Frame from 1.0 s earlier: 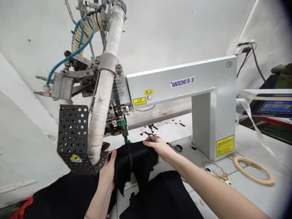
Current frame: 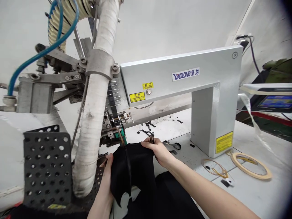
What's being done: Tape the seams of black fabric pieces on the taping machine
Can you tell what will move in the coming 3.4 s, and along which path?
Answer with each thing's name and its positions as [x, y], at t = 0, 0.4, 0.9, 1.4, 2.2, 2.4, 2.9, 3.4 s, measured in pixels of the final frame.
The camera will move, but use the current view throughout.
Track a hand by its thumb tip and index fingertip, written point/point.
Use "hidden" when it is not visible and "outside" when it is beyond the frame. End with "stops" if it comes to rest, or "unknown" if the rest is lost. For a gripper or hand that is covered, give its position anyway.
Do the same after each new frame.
black fabric piece: [132, 172] [136, 185] [137, 189] [136, 191] [135, 194] [135, 194] [136, 187] [134, 171]
small metal thread snips: [151, 139] [152, 149] [153, 153] [134, 146] [131, 143] [134, 141] [148, 154] [150, 142]
left hand: [113, 154]/[114, 157] [113, 164]/[113, 166] [115, 168]/[115, 170] unknown
right hand: [142, 143]/[145, 146] [140, 153]/[142, 155] [141, 155]/[147, 162] [125, 146]/[126, 147] [125, 144]/[127, 145] [128, 139]/[130, 142] [140, 160]/[141, 159] [142, 145]/[145, 148]

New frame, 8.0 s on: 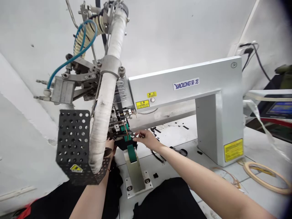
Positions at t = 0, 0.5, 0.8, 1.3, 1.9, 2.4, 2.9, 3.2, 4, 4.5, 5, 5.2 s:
black fabric piece: hidden [124, 144] [117, 161] hidden hidden hidden hidden hidden hidden hidden hidden hidden
small metal thread snips: [136, 135] [137, 138] [145, 143] outside outside outside outside outside outside outside outside outside
right hand: [134, 138]/[135, 136] [135, 139]/[136, 138] [142, 147]/[145, 143] outside outside outside outside outside outside outside outside outside

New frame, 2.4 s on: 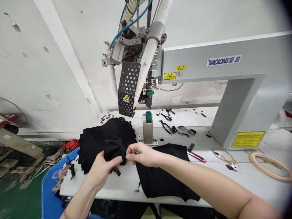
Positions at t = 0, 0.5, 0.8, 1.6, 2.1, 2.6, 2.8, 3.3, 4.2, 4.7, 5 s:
black fabric piece: [115, 149] hidden hidden [101, 182] [112, 176] [128, 168] [126, 172] [128, 174] [109, 152] [126, 124] [126, 124]
small metal thread snips: [134, 152] [131, 140] [128, 144] [129, 149] [134, 150] [138, 152] [137, 155] [144, 164] [219, 149] [213, 144] [166, 117]
strip of black seam tape: hidden hidden hidden [117, 154] [119, 155] [125, 156] [125, 159] [128, 173] [233, 150] [216, 153] [214, 151]
left hand: [123, 158]/[119, 153] [116, 147]/[116, 144] [110, 149]/[112, 148] [113, 147]/[114, 150] [116, 148]/[116, 151] [122, 148]/[122, 151] [129, 158]/[121, 164] [123, 168]/[116, 176] [93, 145]/[88, 147] [120, 139]/[118, 138] [149, 135]/[150, 137]
right hand: [126, 159]/[130, 160] [116, 142]/[117, 146] [117, 146]/[119, 150] [118, 153]/[122, 156] [122, 155]/[127, 157] [128, 157]/[132, 159] [127, 160]/[129, 162] [136, 173]/[137, 175] [222, 150]/[216, 150] [219, 146]/[214, 145] [164, 115]/[160, 113]

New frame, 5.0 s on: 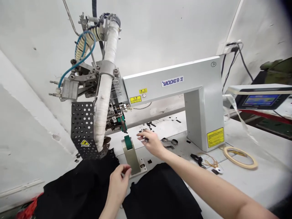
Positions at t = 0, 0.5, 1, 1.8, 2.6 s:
black fabric piece: [162, 195] [162, 195] [162, 195] [155, 189] [132, 162]
small metal thread snips: [143, 139] [130, 135] [136, 129] [151, 155] [148, 128]
left hand: [131, 168]/[132, 169] [131, 166]/[133, 169] [134, 181]/[133, 180] [130, 169]/[132, 163] [114, 141]/[116, 143]
right hand: [141, 137]/[137, 136] [129, 137]/[126, 135] [134, 129]/[134, 131] [146, 163]/[148, 162] [139, 132]/[142, 134]

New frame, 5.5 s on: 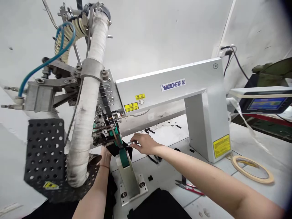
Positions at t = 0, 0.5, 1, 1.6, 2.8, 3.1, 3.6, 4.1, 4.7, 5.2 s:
black fabric piece: [116, 149] [116, 151] [104, 198] outside outside outside outside outside outside outside
small metal thread snips: [133, 143] [124, 146] [148, 172] [114, 210] [103, 214] [100, 216] outside outside outside outside
left hand: [106, 134]/[111, 132] [111, 132]/[116, 132] [105, 188]/[104, 184] outside/[93, 208] outside/[79, 213] outside/[82, 214] outside outside outside outside
right hand: [131, 146]/[130, 143] [124, 147]/[124, 147] [144, 176]/[139, 169] outside/[115, 207] outside/[105, 214] outside/[99, 217] outside outside outside outside

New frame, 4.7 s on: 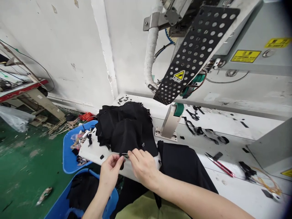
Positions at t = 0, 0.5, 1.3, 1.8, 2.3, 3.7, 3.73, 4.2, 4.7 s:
black fabric piece: [130, 137] [129, 138] [133, 138] [122, 123] [126, 119] stops
black fabric piece: [185, 170] [185, 170] [185, 170] [185, 170] [185, 170] [191, 162] [192, 160] [178, 122] [178, 122]
small metal thread snips: [125, 155] [121, 153] [153, 134] [155, 111] [131, 140] [210, 131] [212, 129] [220, 106] [217, 105]
left hand: [124, 156]/[123, 159] [125, 157]/[124, 161] [117, 130]/[115, 125] [99, 113]/[95, 109] [105, 142]/[102, 141] [173, 126]/[170, 128] [173, 123]/[170, 125] [176, 99]/[171, 103] [170, 103]/[167, 104]
right hand: [132, 157]/[128, 152] [127, 156]/[124, 151] [151, 135]/[151, 128] [153, 112]/[154, 108] [131, 148]/[132, 141] [202, 132]/[203, 134] [203, 130]/[205, 132] [205, 105]/[205, 109] [202, 104]/[202, 108]

